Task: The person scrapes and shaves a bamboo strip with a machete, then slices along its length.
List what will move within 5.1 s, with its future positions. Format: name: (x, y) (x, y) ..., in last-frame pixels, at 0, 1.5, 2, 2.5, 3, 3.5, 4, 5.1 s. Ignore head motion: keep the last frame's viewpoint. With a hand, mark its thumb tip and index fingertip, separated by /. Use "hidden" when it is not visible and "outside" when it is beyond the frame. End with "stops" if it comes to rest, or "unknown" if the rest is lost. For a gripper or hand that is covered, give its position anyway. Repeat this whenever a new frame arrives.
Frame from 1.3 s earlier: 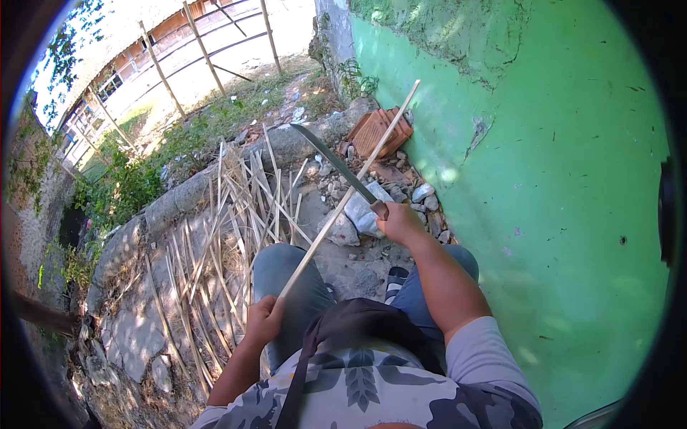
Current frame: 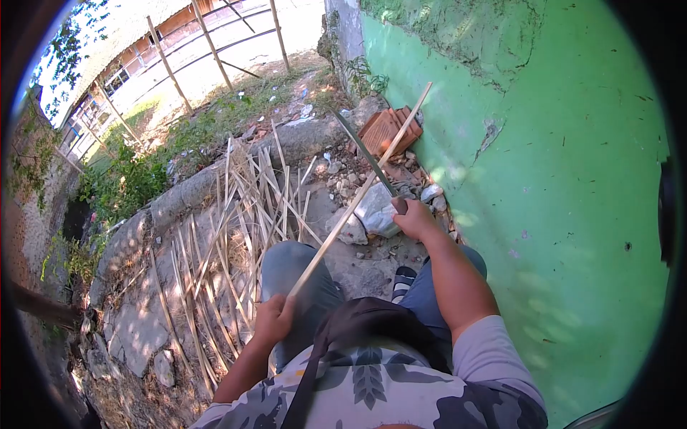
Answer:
machete with wooden handle: (372, 163) (345, 175) (321, 185) (309, 246) (320, 234) (346, 176) (341, 177) (341, 187)
long bamboo strip: (362, 192) (348, 188) (342, 188) (351, 201) (351, 205) (347, 201) (348, 200) (346, 251)
left hand: (292, 299)/(286, 309) (288, 300)/(284, 311) (283, 302)/(282, 312) (290, 298)/(289, 309) (295, 297)/(292, 308) (291, 299)/(289, 310) (292, 295)/(288, 307) (293, 336)/(284, 337)
right hand: (393, 214)/(397, 210) (380, 226)/(384, 218) (368, 225)/(373, 218) (370, 249)/(370, 242) (378, 249)/(379, 242) (381, 226)/(382, 220) (379, 222)/(381, 216) (355, 254)/(351, 245)

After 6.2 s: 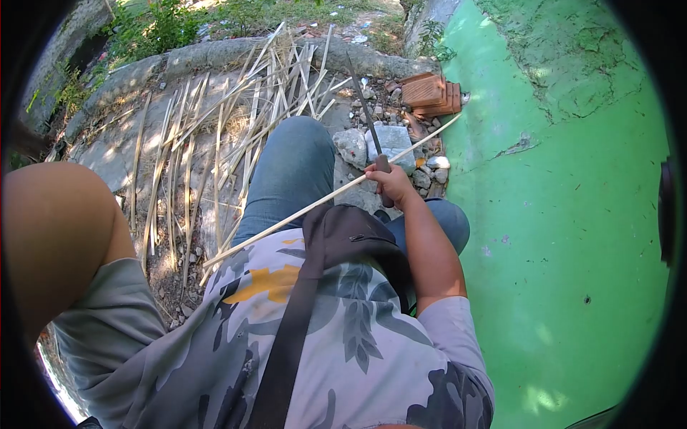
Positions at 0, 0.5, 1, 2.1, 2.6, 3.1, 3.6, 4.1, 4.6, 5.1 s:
machete with wooden handle: (370, 127) (372, 136) (372, 140) (370, 140) (369, 141) (372, 111) (394, 106) (386, 97) (327, 130) (340, 124)
long bamboo strip: (343, 189) (345, 186) (347, 186) (349, 185) (349, 185) (358, 176) (394, 149) (400, 142) (361, 109) (378, 117)
right hand: (366, 174)/(367, 172) (366, 175)/(366, 174) (366, 174)/(366, 173) (366, 176)/(366, 175) (365, 176)/(366, 176) (372, 168)/(372, 168) (381, 158)/(383, 152) (378, 157)/(382, 148) (377, 172)/(383, 165) (382, 166)/(385, 161)

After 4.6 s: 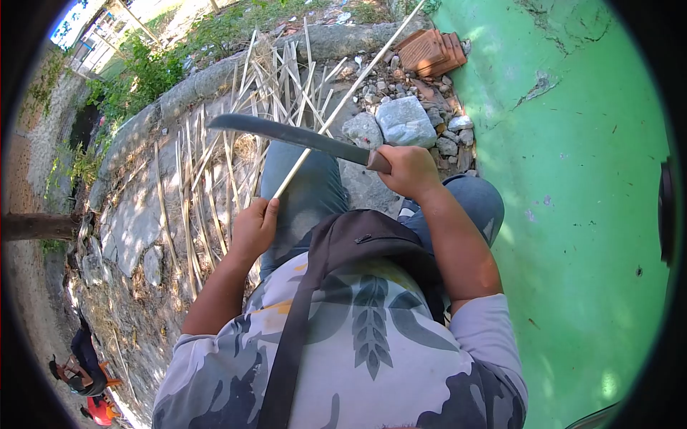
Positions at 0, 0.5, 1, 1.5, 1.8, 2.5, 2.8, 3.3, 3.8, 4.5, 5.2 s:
machete with wooden handle: (311, 139) (328, 126) (329, 127) (333, 119) (369, 88) (381, 91) (318, 138) (313, 157) (317, 147) (332, 122) (384, 84)
long bamboo strip: (341, 104) (365, 105) (364, 116) (368, 113) (366, 112) (371, 118) (371, 112) (361, 113) (357, 112) (349, 113) (352, 115)
right hand: (380, 168)/(384, 159) (386, 157)/(389, 150) (380, 162)/(382, 153) (382, 160)/(384, 152) (392, 143)/(396, 138) (395, 148)/(401, 146) (380, 165)/(383, 157) (376, 173)/(378, 164) (381, 169)/(382, 160) (383, 161)/(385, 152) (395, 140)/(402, 134)

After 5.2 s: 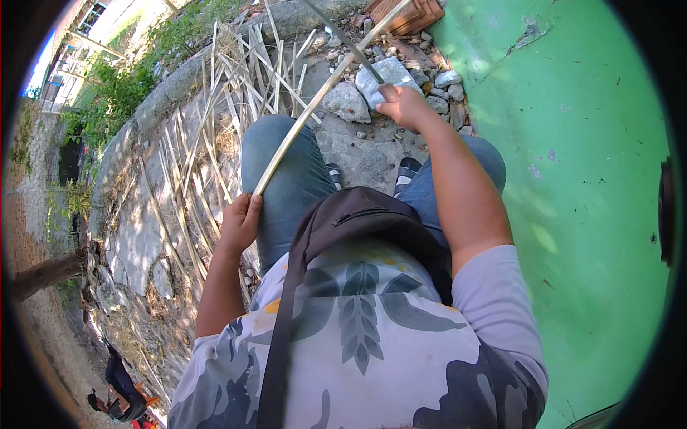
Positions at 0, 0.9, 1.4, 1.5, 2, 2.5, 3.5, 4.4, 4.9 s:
machete with wooden handle: (354, 50) (301, 118) (309, 101) (295, 121) (301, 112) (311, 99) (344, 71) (320, 76) (311, 96)
long bamboo strip: (324, 90) (325, 96) (331, 95) (326, 98) (336, 93) (341, 91) (342, 87) (335, 87) (336, 90)
right hand: (377, 109)/(384, 101) (367, 148)/(368, 139) (367, 142)/(371, 132) (364, 150)/(365, 137) (364, 150)/(366, 138) (369, 145)/(369, 134) (370, 128)/(377, 119) (372, 124)/(375, 116) (370, 132)/(371, 123)

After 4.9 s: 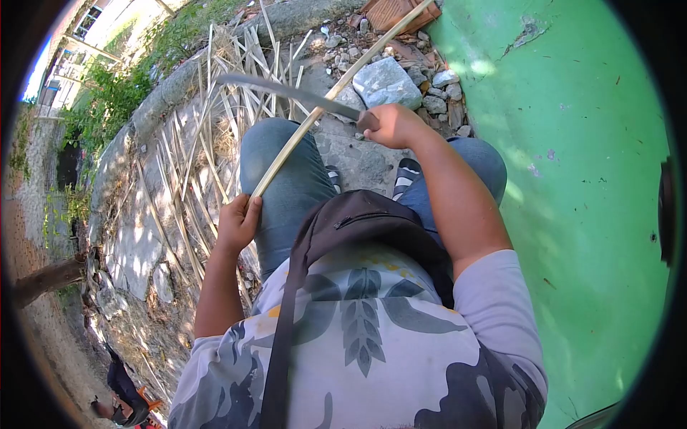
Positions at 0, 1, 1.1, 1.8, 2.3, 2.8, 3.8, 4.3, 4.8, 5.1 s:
machete with wooden handle: (308, 99) (288, 123) (288, 120) (330, 72) (300, 100) (289, 128) (299, 106) (327, 69) (341, 59) (288, 140)
long bamboo strip: (334, 92) (331, 97) (323, 102) (329, 97) (314, 102) (312, 106) (314, 101) (316, 99) (317, 97) (308, 100)
right hand: (369, 135)/(370, 125) (357, 153)/(357, 140) (357, 150)/(356, 136) (370, 124)/(369, 115) (359, 138)/(360, 125) (360, 148)/(359, 140) (363, 146)/(361, 136) (370, 126)/(375, 116) (376, 118)/(378, 110) (359, 155)/(353, 144)

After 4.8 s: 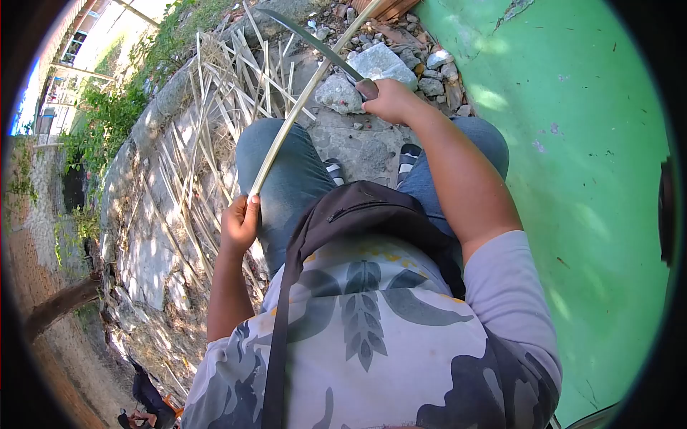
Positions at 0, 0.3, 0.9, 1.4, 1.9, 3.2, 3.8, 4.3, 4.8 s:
machete with wooden handle: (325, 51) (281, 139) (279, 140) (299, 86) (336, 47) (316, 62) (311, 66) (307, 63) (282, 113)
long bamboo strip: (306, 92) (297, 97) (298, 94) (302, 92) (307, 88) (303, 88) (301, 89) (298, 89) (290, 92)
right hand: (368, 107)/(370, 99) (354, 147)/(348, 136) (353, 148)/(350, 139) (359, 128)/(361, 116) (362, 106)/(372, 97) (362, 116)/(366, 106) (359, 117)/(362, 106) (358, 110)/(361, 100) (354, 131)/(353, 119)

